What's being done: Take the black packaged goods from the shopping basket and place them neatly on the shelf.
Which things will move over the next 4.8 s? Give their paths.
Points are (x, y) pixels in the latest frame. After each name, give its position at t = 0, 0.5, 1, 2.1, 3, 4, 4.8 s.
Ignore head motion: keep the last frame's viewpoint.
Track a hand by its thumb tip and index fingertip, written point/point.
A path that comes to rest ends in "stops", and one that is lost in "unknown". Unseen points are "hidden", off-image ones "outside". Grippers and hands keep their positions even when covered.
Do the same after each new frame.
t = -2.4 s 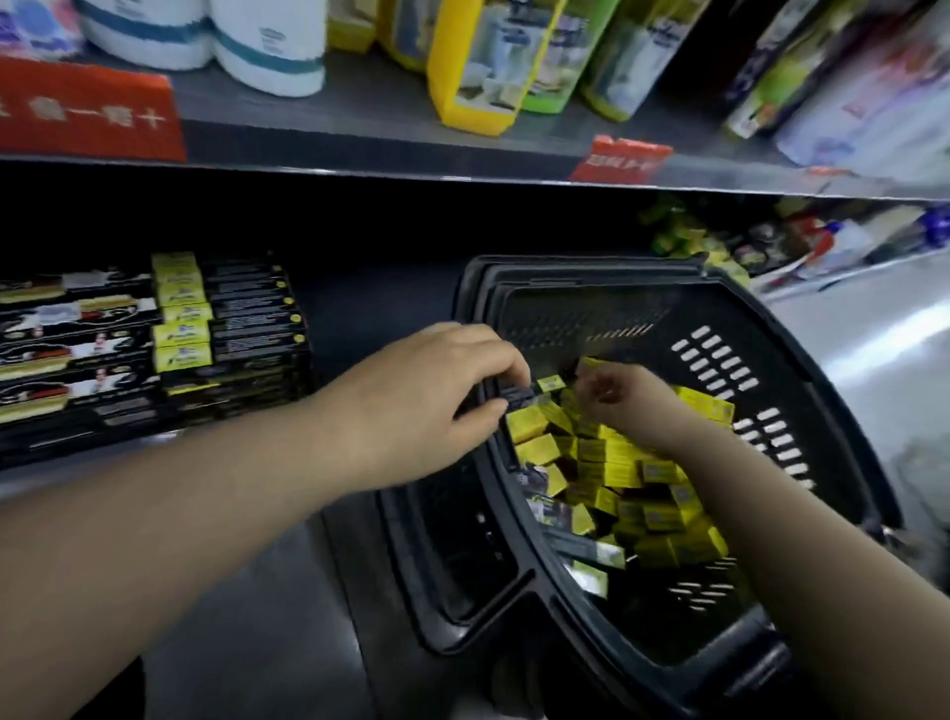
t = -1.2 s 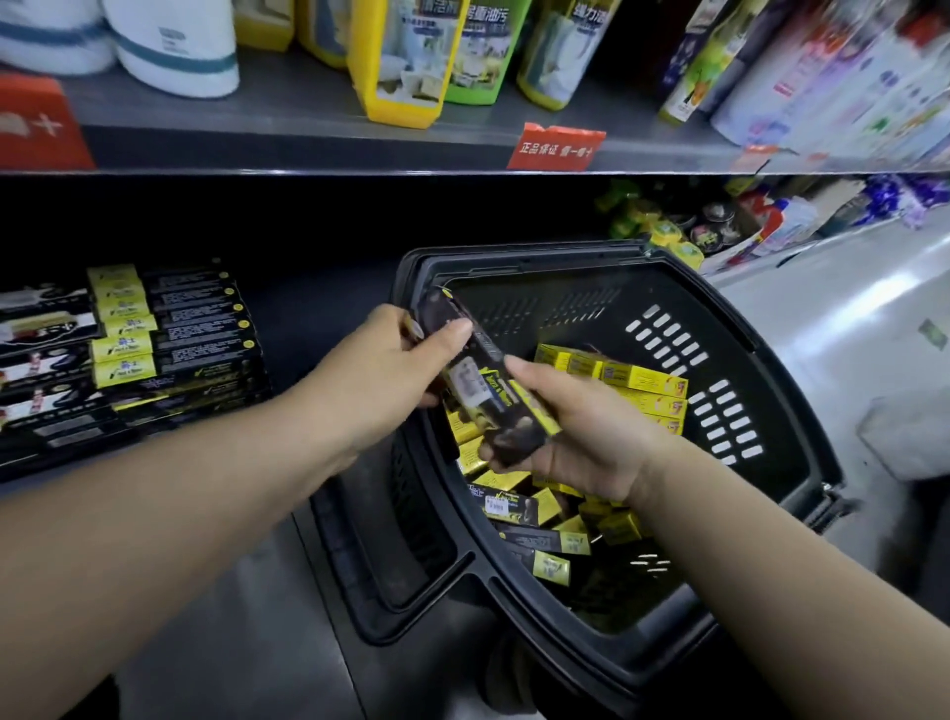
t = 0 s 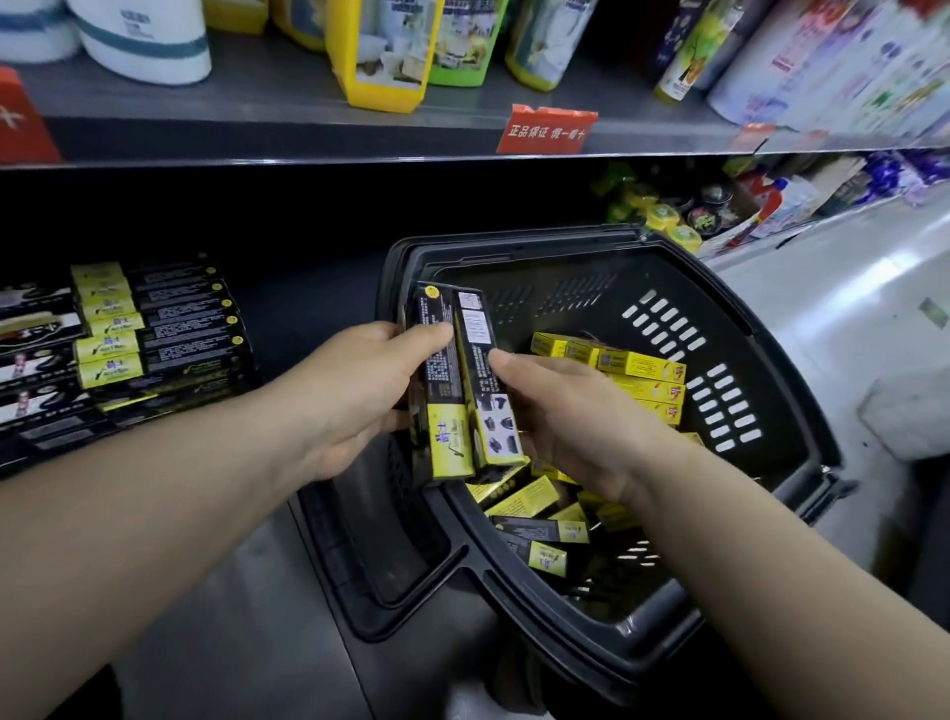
black box with yellow end: (441, 383) (435, 361) (441, 361) (409, 371) outside outside outside
black box with yellow end: (487, 380) (506, 348) (493, 350) (457, 361) (45, 409) outside outside
black box with yellow end: hidden hidden hidden (532, 333) (162, 302) (121, 311) (125, 315)
left hand: (455, 326)/(468, 339) (452, 307)/(460, 315) (448, 306)/(462, 313) (460, 349)/(455, 330) (50, 388)/(39, 373) outside outside
right hand: (484, 358)/(455, 375) (509, 321)/(467, 344) (504, 308)/(447, 341) (511, 382)/(516, 361) (212, 246)/(240, 245) (172, 374)/(173, 293) (211, 381)/(160, 295)

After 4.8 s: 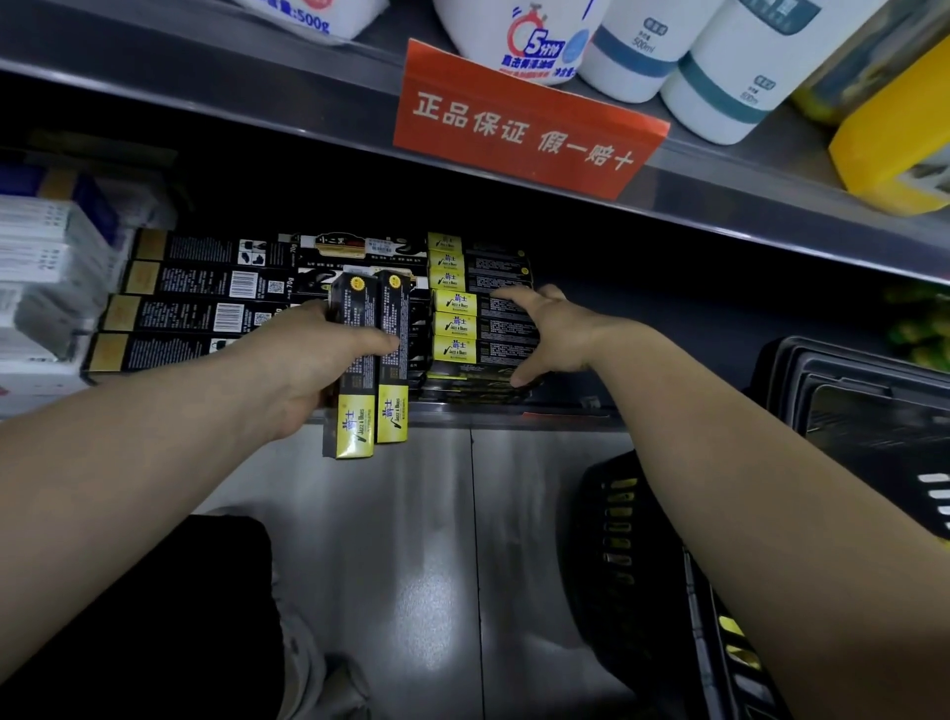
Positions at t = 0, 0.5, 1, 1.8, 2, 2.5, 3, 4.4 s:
black box with yellow end: (353, 364) (354, 362) (362, 360) (363, 350) (363, 346) (367, 336) (462, 271) (500, 271)
black box with yellow end: (392, 356) (393, 355) (401, 354) (500, 272) (487, 285) (485, 285) hidden (507, 294)
left hand: (405, 346)/(380, 321) (401, 345)/(384, 320) (410, 346)/(395, 316) (413, 324)/(397, 305) (414, 319)/(392, 312) (408, 292)/(401, 298) (376, 249)/(373, 258) (505, 324)/(511, 319)
right hand: (510, 384)/(492, 286) (519, 384)/(498, 289) (482, 367)/(482, 268) (541, 247)/(551, 251) (515, 275)/(514, 274) (495, 306)/(506, 275) (478, 285)/(476, 247) (540, 292)/(543, 270)

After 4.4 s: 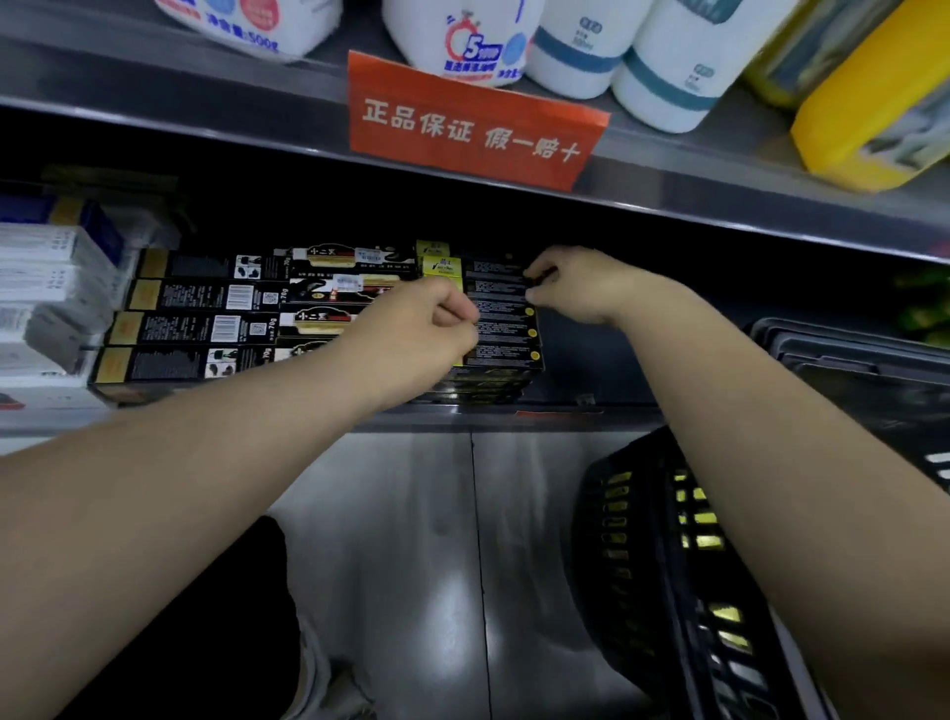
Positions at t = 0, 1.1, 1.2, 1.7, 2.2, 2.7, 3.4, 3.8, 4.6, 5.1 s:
black box with yellow end: hidden (751, 635) (812, 627) (837, 516) (829, 512) (837, 516) (829, 492) (811, 459) (777, 435) (784, 444)
black box with yellow end: hidden hidden hidden hidden hidden (939, 549) (942, 521) (863, 466) (829, 439) (836, 448)
black box with yellow end: hidden (881, 521) (881, 521) (881, 521) (881, 521) hidden hidden hidden hidden (729, 451)
left hand: (479, 319)/(486, 314) (867, 604)/(853, 585) (877, 605)/(891, 552) (903, 509)/(870, 477) (862, 489)/(879, 477) (874, 496)/(894, 484) (864, 462)/(862, 457) (923, 486)/(846, 421) (868, 451)/(814, 403) (876, 464)/(817, 406)
right hand: (522, 290)/(526, 269) (764, 655)/(748, 614) (791, 604)/(804, 587) (933, 448)/(876, 491) (689, 653)/(682, 645) (943, 551)/(945, 552) outside/(856, 440) (904, 409)/(834, 413) unknown

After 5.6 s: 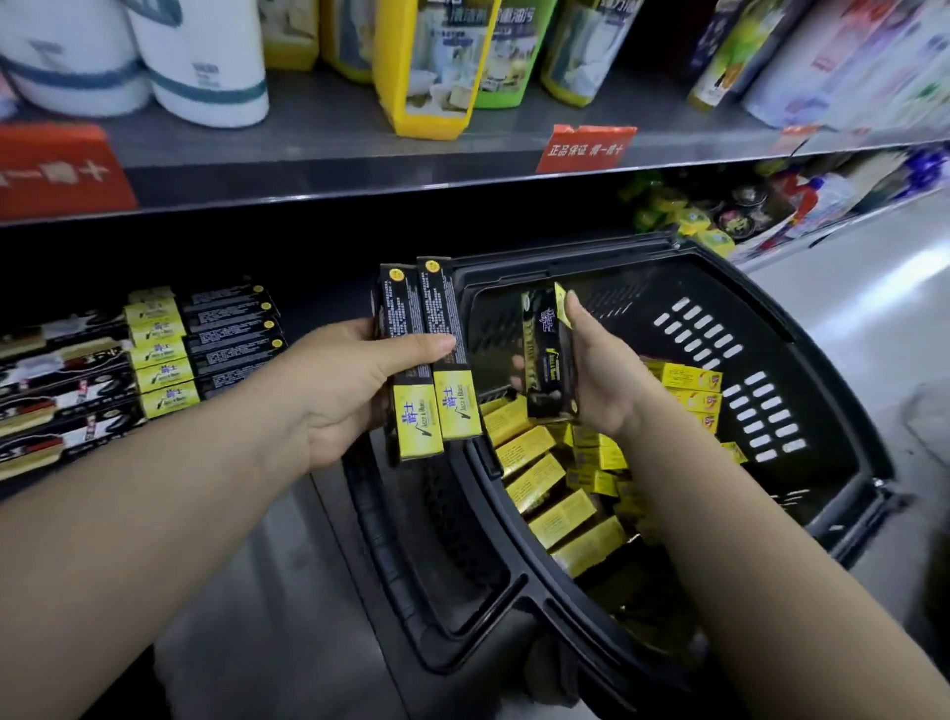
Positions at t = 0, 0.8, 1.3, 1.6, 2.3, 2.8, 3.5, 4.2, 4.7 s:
black box with yellow end: (408, 362) outside outside outside outside outside outside (115, 365) (177, 366)
black box with yellow end: (447, 349) (126, 423) (74, 416) (83, 418) (150, 357) (192, 232) (199, 266) (181, 268) (181, 268)
black box with yellow end: (548, 350) (176, 309) (174, 275) (169, 286) (41, 303) (41, 303) (41, 303) hidden hidden
left hand: (456, 352)/(450, 335) (107, 419)/(107, 418) (50, 406)/(54, 400) (69, 408)/(48, 401) (64, 383)/(63, 370) (58, 385)/(40, 370) (87, 378)/(57, 365) (145, 393)/(107, 338) (169, 430)/(153, 408)
right hand: (554, 302)/(516, 330) (203, 330)/(217, 293) (209, 278)/(188, 254) (205, 284)/(191, 271) (98, 316)/(106, 304) (206, 204)/(220, 212) (229, 250)/(218, 254) (192, 375)/(180, 336) (273, 380)/(250, 340)

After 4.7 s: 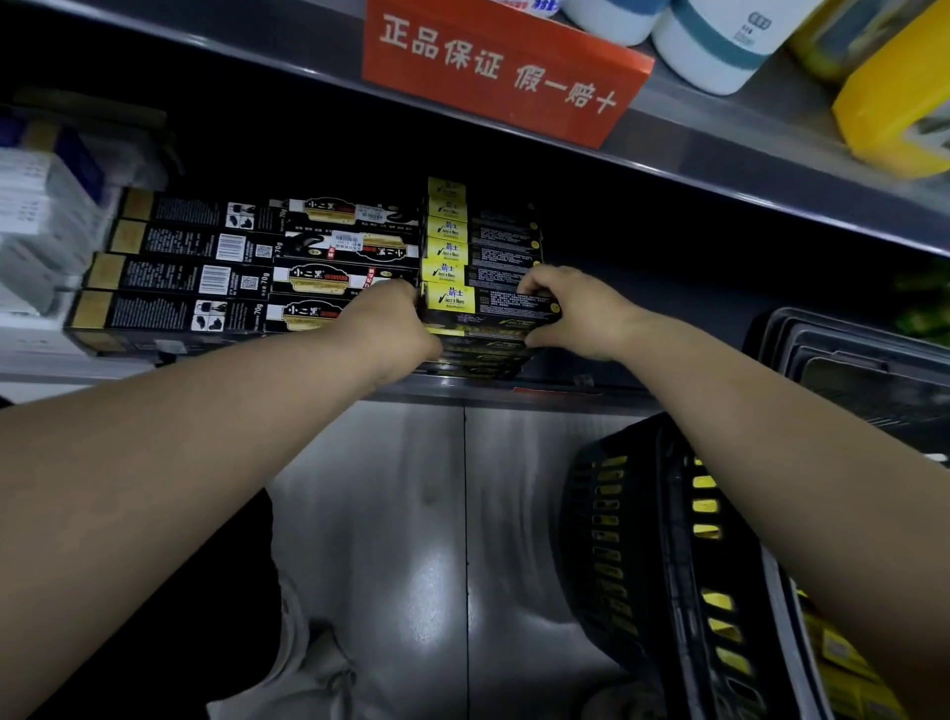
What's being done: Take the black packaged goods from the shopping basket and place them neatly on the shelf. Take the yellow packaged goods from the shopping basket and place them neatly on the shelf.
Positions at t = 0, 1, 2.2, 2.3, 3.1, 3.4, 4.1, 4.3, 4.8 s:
black box with yellow end: (487, 303) (520, 327) hidden hidden hidden hidden hidden hidden hidden
yellow shoe cream box with red end: hidden hidden outside outside (886, 499) (946, 533) outside outside (937, 531)
yellow shoe cream box with red end: hidden hidden outside outside (908, 523) outside outside outside outside
left hand: (440, 352)/(426, 323) (668, 406)/(701, 348) outside/(933, 556) outside/(902, 514) (911, 482)/(934, 512) outside outside outside outside
right hand: (523, 342)/(513, 293) (748, 403)/(769, 360) outside outside (938, 567)/(936, 514) outside outside/(948, 491) outside/(937, 484) outside

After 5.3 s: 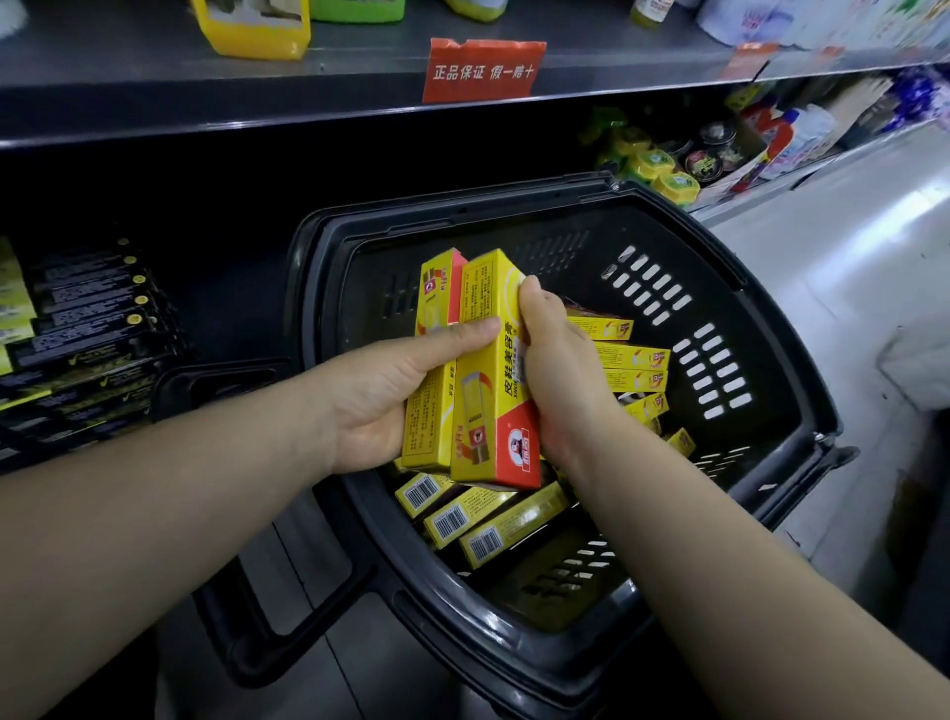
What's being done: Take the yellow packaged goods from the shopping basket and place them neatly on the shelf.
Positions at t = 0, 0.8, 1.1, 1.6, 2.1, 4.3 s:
yellow shoe cream box with red end: (432, 361) (442, 317) (443, 319) (427, 331) (463, 360) hidden
yellow shoe cream box with red end: (494, 371) (573, 276) (492, 263) (485, 352) (512, 386) hidden
yellow shoe cream box with red end: hidden hidden hidden (614, 380) (586, 365) hidden
left hand: (501, 337)/(524, 347) (447, 266)/(470, 278) (436, 259)/(455, 281) (490, 337)/(490, 324) (518, 367)/(522, 357) unknown
right hand: (520, 271)/(491, 292) (647, 269)/(622, 289) (561, 294)/(552, 305) (634, 400)/(645, 399) (595, 383)/(595, 339) (248, 324)/(272, 294)

